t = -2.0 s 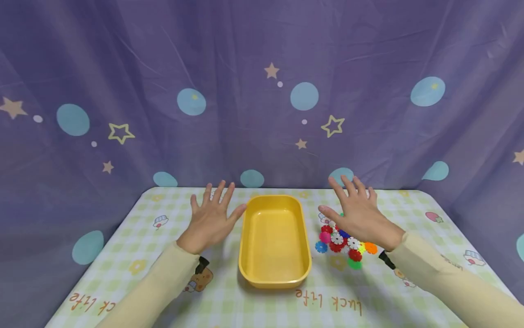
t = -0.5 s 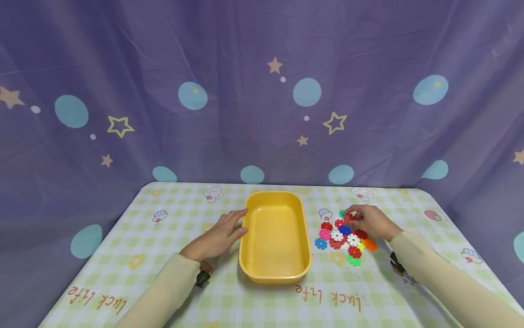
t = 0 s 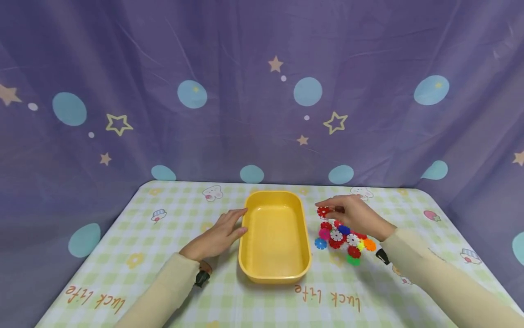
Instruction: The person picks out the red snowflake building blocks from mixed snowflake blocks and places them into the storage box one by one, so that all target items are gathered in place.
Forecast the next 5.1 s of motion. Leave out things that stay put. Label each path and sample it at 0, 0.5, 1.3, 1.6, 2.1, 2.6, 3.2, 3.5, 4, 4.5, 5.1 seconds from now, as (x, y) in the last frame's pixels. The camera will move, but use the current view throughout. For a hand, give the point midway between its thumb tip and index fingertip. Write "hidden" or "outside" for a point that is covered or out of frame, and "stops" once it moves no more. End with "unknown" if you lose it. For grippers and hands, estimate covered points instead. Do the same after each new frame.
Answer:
red snowflake block: (323, 211) (286, 244) (284, 252) (283, 254) (285, 260) stops
red snowflake block: (338, 223) (338, 223) (338, 223) (338, 223) (338, 223) (338, 223) (339, 223) (336, 224) (338, 223) (308, 229) (285, 244)
right hand: (314, 214) (278, 246) (281, 255) (279, 256) (275, 246) (318, 220) (332, 223) (329, 224) (334, 223) (301, 227) (277, 241)

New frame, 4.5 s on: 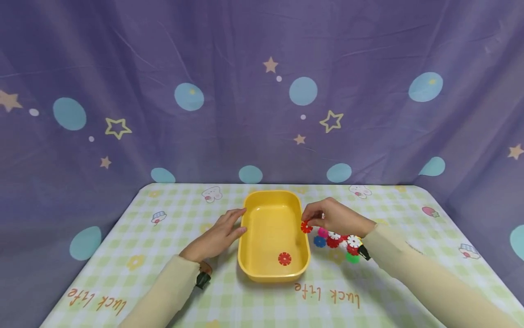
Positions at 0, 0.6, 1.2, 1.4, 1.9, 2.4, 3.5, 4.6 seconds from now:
red snowflake block: (305, 227) (284, 243) stops
red snowflake block: (359, 232) (359, 232) (359, 232) (359, 232) (359, 232) (359, 232) (355, 227) (283, 229)
right hand: (299, 225) (276, 240) (276, 241) (274, 239) (307, 215) (344, 229) (348, 223) (277, 228)

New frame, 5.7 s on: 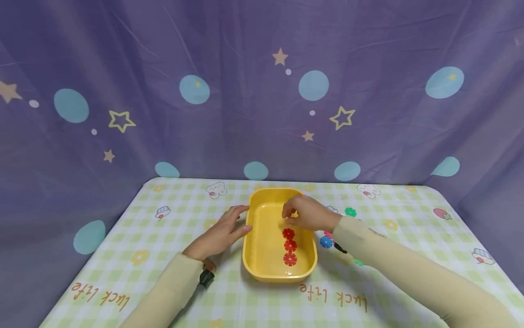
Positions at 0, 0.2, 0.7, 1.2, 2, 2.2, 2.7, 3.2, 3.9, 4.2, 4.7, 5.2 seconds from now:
red snowflake block: hidden hidden (351, 238) (352, 235) (349, 229) (347, 225) (324, 215) (296, 216) (285, 218) (287, 222) stops
right hand: (280, 220) (299, 212) (343, 233) (348, 237) (345, 233) (343, 227) (319, 215) (290, 214) (278, 216) (279, 221) (279, 209) (339, 225)

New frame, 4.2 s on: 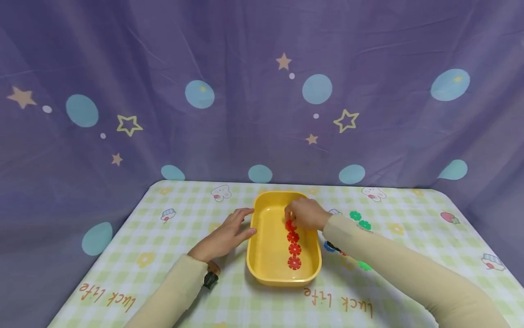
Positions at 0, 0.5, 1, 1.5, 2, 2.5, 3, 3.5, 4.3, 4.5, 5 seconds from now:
red snowflake block: (365, 240) (365, 240) (365, 240) (366, 236) (365, 241) (353, 225) (336, 212) (308, 206) (291, 210) stops
right hand: (283, 224) (283, 211) (343, 228) (355, 240) (358, 244) (346, 224) (330, 213) (302, 205) (284, 208) stops

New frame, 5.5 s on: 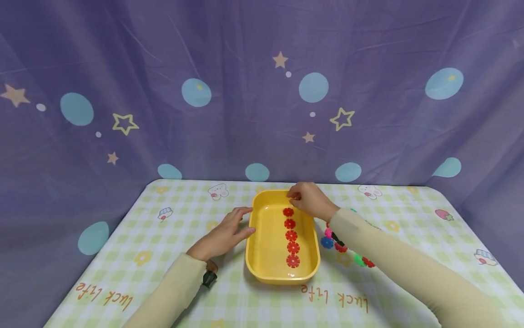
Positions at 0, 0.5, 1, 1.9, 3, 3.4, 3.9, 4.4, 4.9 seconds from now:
red snowflake block: (341, 247) (341, 247) (344, 237) (339, 234) (275, 257) (270, 260) stops
right hand: (283, 200) (333, 236) (340, 235) (331, 235) (267, 261) (263, 265) (273, 241) (328, 236) (349, 238)

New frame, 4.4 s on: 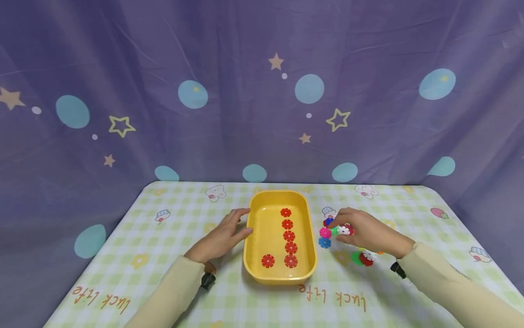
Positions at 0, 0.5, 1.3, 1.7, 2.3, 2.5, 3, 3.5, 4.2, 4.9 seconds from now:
red snowflake block: hidden (345, 235) (345, 229) (339, 226) (302, 226) (282, 235) (266, 245) stops
right hand: (325, 236) (346, 237) (335, 232) (331, 228) (295, 228) (275, 236) (258, 245) (261, 236) (338, 225) (337, 227)

